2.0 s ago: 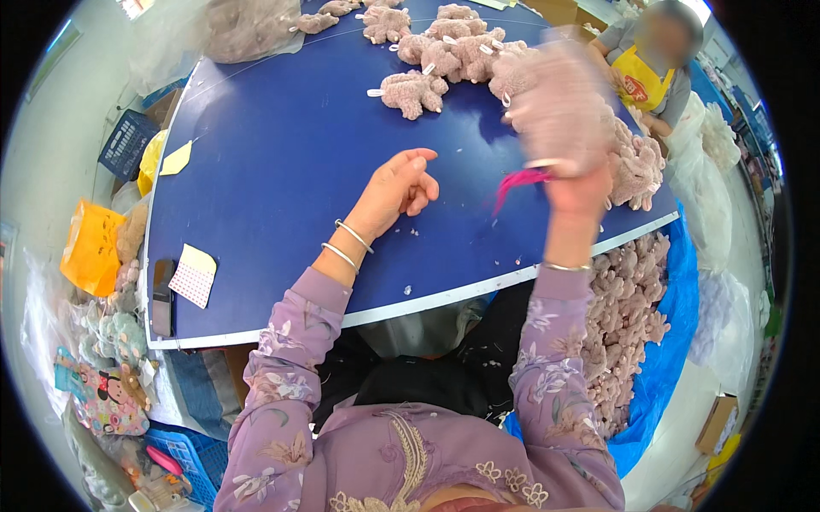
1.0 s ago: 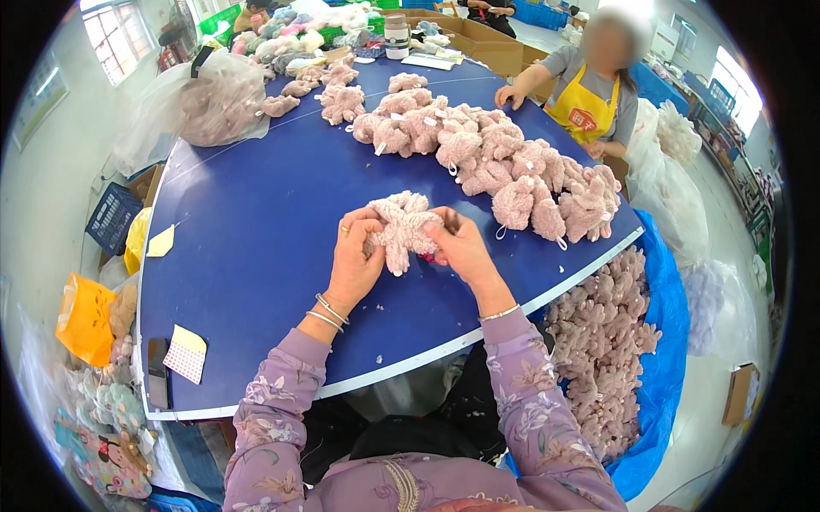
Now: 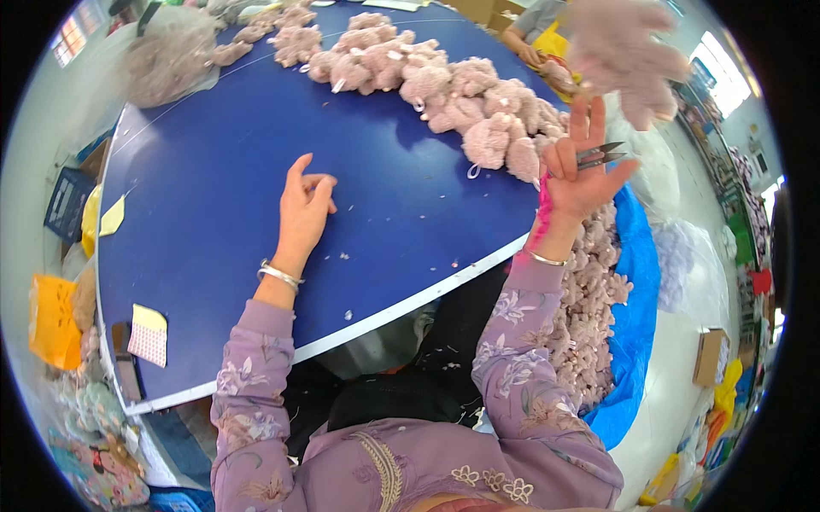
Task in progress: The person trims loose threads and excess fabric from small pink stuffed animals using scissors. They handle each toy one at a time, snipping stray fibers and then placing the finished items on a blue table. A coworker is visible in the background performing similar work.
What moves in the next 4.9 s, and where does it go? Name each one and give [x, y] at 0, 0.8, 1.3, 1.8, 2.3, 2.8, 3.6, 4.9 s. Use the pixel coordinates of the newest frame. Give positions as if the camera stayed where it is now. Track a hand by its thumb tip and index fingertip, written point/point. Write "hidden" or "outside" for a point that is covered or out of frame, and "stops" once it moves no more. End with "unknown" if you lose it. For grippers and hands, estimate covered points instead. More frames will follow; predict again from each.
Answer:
thread snips with pink cord: [594, 156] [483, 159] [422, 166] [423, 155] [424, 143] [425, 131] [513, 117] [398, 151]
pink plush toy: [491, 141] [414, 150] [378, 197] [506, 131] hidden hidden hidden hidden
pink plush toy: [455, 114] [455, 114] [455, 114] [445, 118] [437, 121] [379, 174] hidden hidden
pink plush toy: [425, 83] [425, 83] [425, 83] [425, 83] [425, 83] [425, 83] [425, 83] [345, 181]
left hand: [329, 181]/[312, 159] [366, 202]/[352, 162] [361, 205]/[355, 169] [323, 168]/[325, 153] [338, 176]/[344, 166] [356, 190]/[343, 157] [338, 178]/[353, 178] [303, 164]/[331, 166]
right hand: [613, 144]/[581, 100] [434, 169]/[432, 147] [400, 176]/[398, 163] [528, 135]/[494, 122] [442, 141]/[450, 126] [404, 139]/[407, 146] [523, 90]/[492, 77] [378, 157]/[380, 159]

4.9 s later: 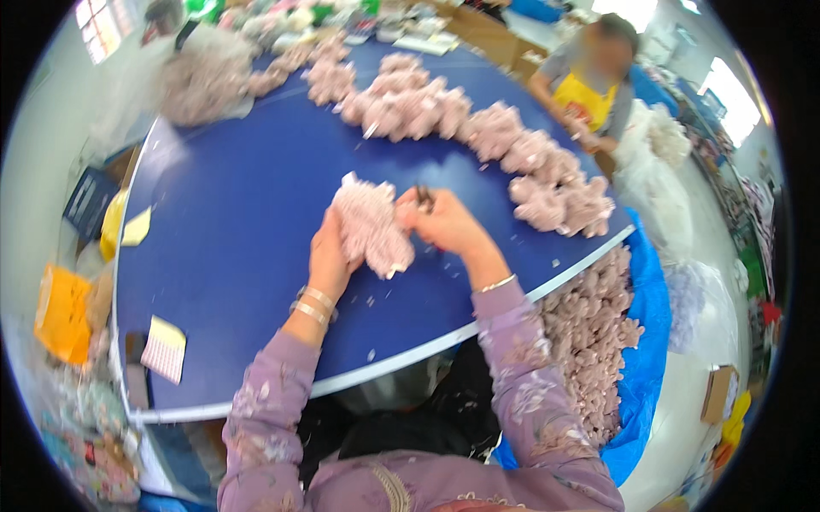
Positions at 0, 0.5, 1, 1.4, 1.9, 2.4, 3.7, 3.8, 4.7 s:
thread snips with pink cord: [424, 200] [468, 151] [409, 202] [414, 208] [404, 229] [413, 232] hidden hidden hidden
pink plush toy: [329, 81] [329, 81] [329, 81] [357, 86] [419, 98] [410, 96] hidden hidden hidden
pink plush toy: [265, 82] [265, 82] [265, 82] [265, 82] [265, 82] [268, 80] hidden hidden [284, 64]
bunch of pink plush toys: [404, 105] [404, 105] [404, 105] [404, 105] [433, 157] [427, 147] stops
left hand: [332, 205]/[359, 209] [363, 219]/[375, 230] [301, 116]/[295, 113] [357, 75]/[361, 69] [410, 103]/[409, 92] [284, 102]/[270, 92] [323, 327]/[321, 302] [319, 335]/[319, 311] [283, 240]/[290, 248]
right hand: [405, 204]/[406, 206] [456, 144]/[442, 147] [405, 187]/[404, 197] [403, 208]/[401, 205] [396, 233]/[392, 224] [402, 237]/[397, 228] [404, 202]/[413, 200] [407, 207]/[414, 203] [316, 93]/[321, 98]

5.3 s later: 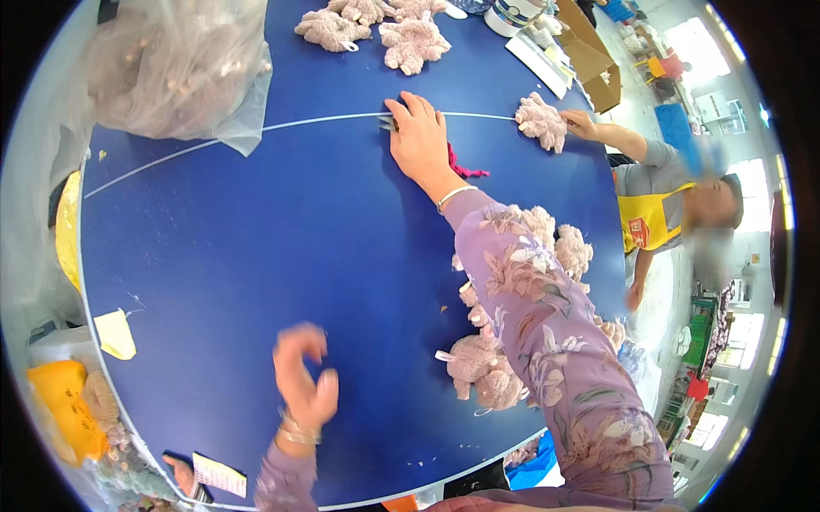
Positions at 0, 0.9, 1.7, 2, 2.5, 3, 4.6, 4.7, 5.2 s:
thread snips with pink cord: [389, 123] [391, 146] [394, 142] [395, 140] [390, 135] [432, 109] [451, 485] [453, 487] [481, 507]
pink plush toy: [331, 29] [331, 29] [506, 121] hidden hidden hidden hidden hidden hidden
pink plush toy: [363, 8] [387, 4] [562, 164] [562, 164] [562, 164] [562, 164] hidden hidden hidden
clear plastic bag of plush toys: [177, 70] [177, 70] [177, 70] [177, 70] [181, 48] [272, 120] [356, 511] stops
pink plush toy: hidden hidden hidden hidden hidden hidden [414, 484] [418, 493] outside
left hand: [332, 361]/[317, 337] [444, 38]/[439, 17] [502, 134]/[495, 118] [552, 205]/[547, 190] [228, 80]/[229, 63] [258, 282]/[262, 265] [383, 485]/[402, 474] [386, 491]/[405, 479] outside
right hand: [397, 127]/[392, 105] [399, 147]/[393, 113] [396, 146]/[394, 119] [404, 141]/[398, 111] [401, 136]/[394, 108] [434, 112]/[426, 105] [460, 491]/[439, 477] [453, 504]/[436, 491] [466, 507]/[460, 505]

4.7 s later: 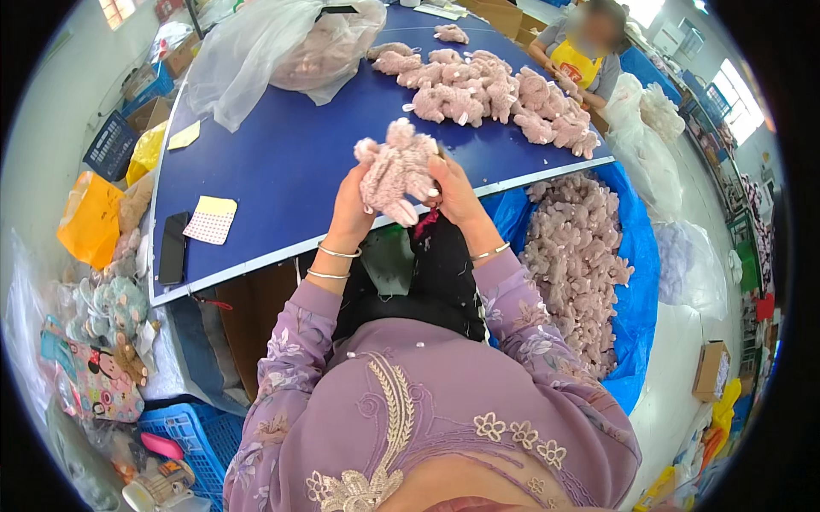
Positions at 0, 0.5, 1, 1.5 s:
thread snips with pink cord: [438, 168] [479, 169] [443, 187] [492, 181]
pink plush toy: [397, 170] [371, 181] [378, 185] [422, 193]
left hand: [360, 166]/[380, 159] [336, 155]/[349, 158] [350, 153]/[363, 154] [398, 166]/[404, 166]
right hand: [434, 157]/[412, 157] [453, 161]/[452, 175] [418, 196]/[413, 168] [477, 174]/[470, 185]

